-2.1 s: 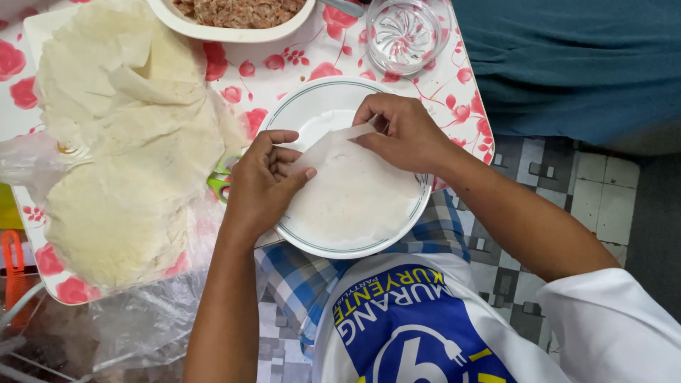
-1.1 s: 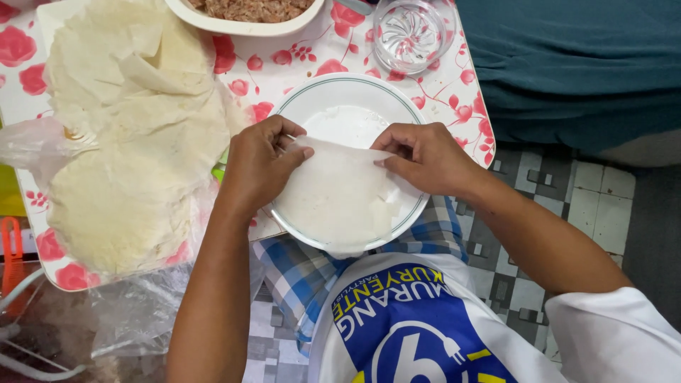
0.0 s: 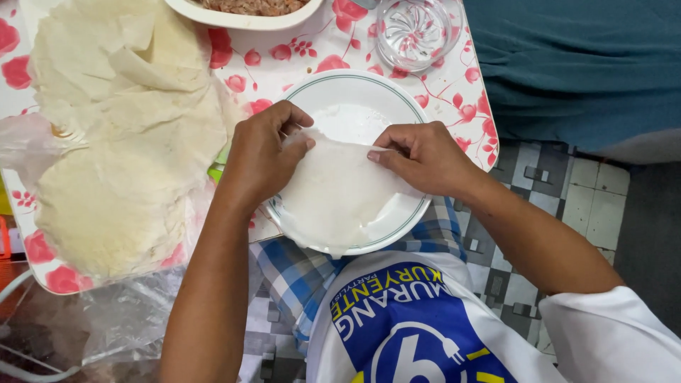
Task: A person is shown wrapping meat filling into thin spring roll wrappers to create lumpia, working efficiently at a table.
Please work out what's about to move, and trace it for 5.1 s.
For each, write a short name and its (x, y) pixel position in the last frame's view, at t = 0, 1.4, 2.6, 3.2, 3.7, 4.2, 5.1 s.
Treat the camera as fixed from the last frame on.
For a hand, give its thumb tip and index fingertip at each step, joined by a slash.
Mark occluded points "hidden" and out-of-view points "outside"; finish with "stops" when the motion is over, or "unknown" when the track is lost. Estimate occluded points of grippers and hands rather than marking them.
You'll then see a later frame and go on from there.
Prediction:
thin white spring roll wrapper: (340, 193) (358, 168) (361, 186) (371, 209) (374, 210) (374, 216) (369, 223)
left hand: (302, 142)/(309, 122) (346, 180)/(348, 162) (336, 262)/(311, 227) (359, 266)/(361, 253) (365, 264)/(361, 247) (370, 273)/(369, 263) (384, 268)/(371, 245)
right hand: (379, 152)/(372, 157) (379, 196)/(375, 194) (383, 218)/(379, 212) (406, 250)/(397, 243) (391, 251)/(390, 238) (393, 254)/(391, 248) (385, 267)/(387, 258)

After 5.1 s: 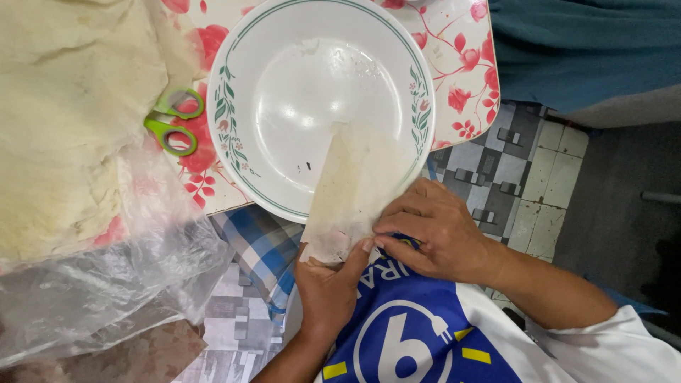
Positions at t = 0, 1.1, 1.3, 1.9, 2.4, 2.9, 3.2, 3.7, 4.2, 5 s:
thin white spring roll wrapper: (354, 189) (353, 196) (351, 195) (353, 175) (363, 161) (335, 144) (329, 126) (341, 111) (318, 117) (334, 108)
left hand: (371, 241)/(356, 214) (369, 245)/(350, 220) (363, 242)/(344, 218) (341, 219)/(312, 183) (317, 190)/(274, 116) (285, 123)/(261, 98) (280, 120)/(260, 83) (312, 135)/(298, 94) (287, 127)/(285, 102) (281, 127)/(290, 119)
right hand: (374, 239)/(376, 230) (381, 237)/(381, 240) (382, 234)/(382, 235) (407, 216)/(394, 208) (395, 185)/(384, 176) (367, 119)/(345, 88) (351, 104)/(340, 68) (328, 44)/(322, 21) (315, 67)/(309, 44) (366, 59)/(347, 38)

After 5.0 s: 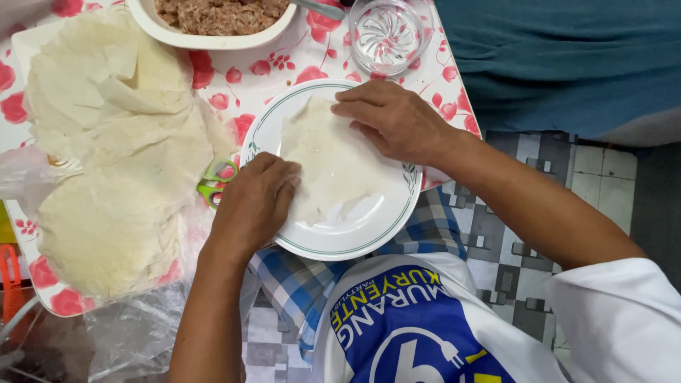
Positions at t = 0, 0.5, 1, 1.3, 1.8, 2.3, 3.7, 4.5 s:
thin white spring roll wrapper: (332, 162) (333, 173) (334, 177) (329, 178) (332, 174) (337, 173) (331, 171) (328, 171)
left hand: (292, 180)/(300, 173) (294, 168)/(282, 169) (304, 137)/(303, 130) (288, 136)/(295, 137) (293, 135)/(297, 138) (293, 144)/(291, 138) (279, 137)/(270, 125) (286, 137)/(281, 127)
right hand: (352, 124)/(336, 111) (345, 139)/(334, 122) (325, 128)/(316, 124) (343, 151)/(334, 139) (340, 133)/(339, 126) (349, 116)/(344, 116) (342, 142)/(338, 136) (332, 140)/(330, 127)

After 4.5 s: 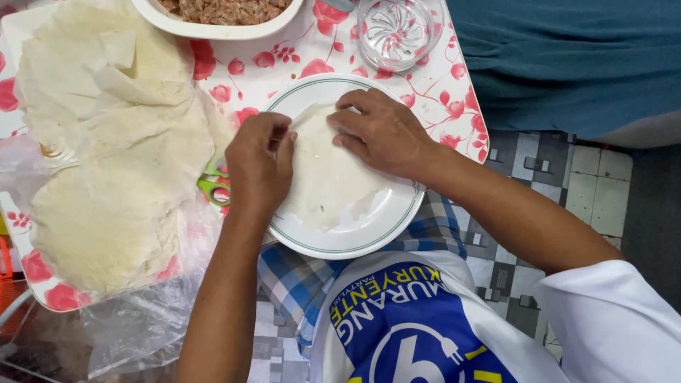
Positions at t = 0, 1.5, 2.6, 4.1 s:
left hand: (290, 133)/(286, 122) (316, 167)/(306, 147) (316, 169)/(306, 148) (354, 193)/(350, 158)
right hand: (337, 136)/(336, 123) (379, 185)/(364, 169) (368, 199)/(365, 193) (371, 196)/(366, 184)

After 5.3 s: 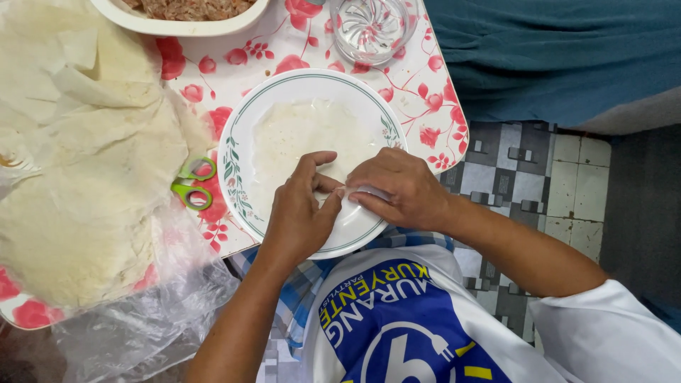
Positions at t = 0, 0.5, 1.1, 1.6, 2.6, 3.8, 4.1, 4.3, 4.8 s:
left hand: (340, 197)/(335, 158) (341, 201)/(333, 158) (339, 195)/(338, 161) (351, 207)/(349, 177) (337, 201)/(340, 172) (348, 184)/(340, 170) (346, 190)/(340, 169) stops
right hand: (350, 194)/(345, 187) (349, 191)/(346, 183) (362, 197)/(358, 197) (371, 175)/(365, 172) (366, 194)/(358, 190) (368, 196)/(365, 195) (365, 195)/(362, 192) stops

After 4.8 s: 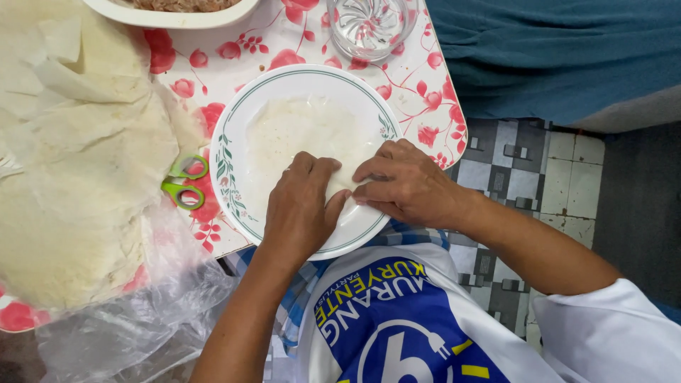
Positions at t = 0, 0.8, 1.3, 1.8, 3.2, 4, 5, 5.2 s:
left hand: (344, 191)/(335, 165) (347, 189)/(336, 166) (348, 198)/(339, 168) (345, 206)/(340, 172) (270, 190)/(278, 173) (261, 184)/(262, 166) (280, 192)/(277, 170) (282, 194)/(281, 169)
right hand: (357, 197)/(354, 195) (365, 193)/(359, 190) (367, 195)/(361, 192) (366, 196)/(358, 189) (378, 152)/(362, 147) (381, 137)/(367, 129) (329, 161)/(320, 158) (297, 77)/(288, 59)

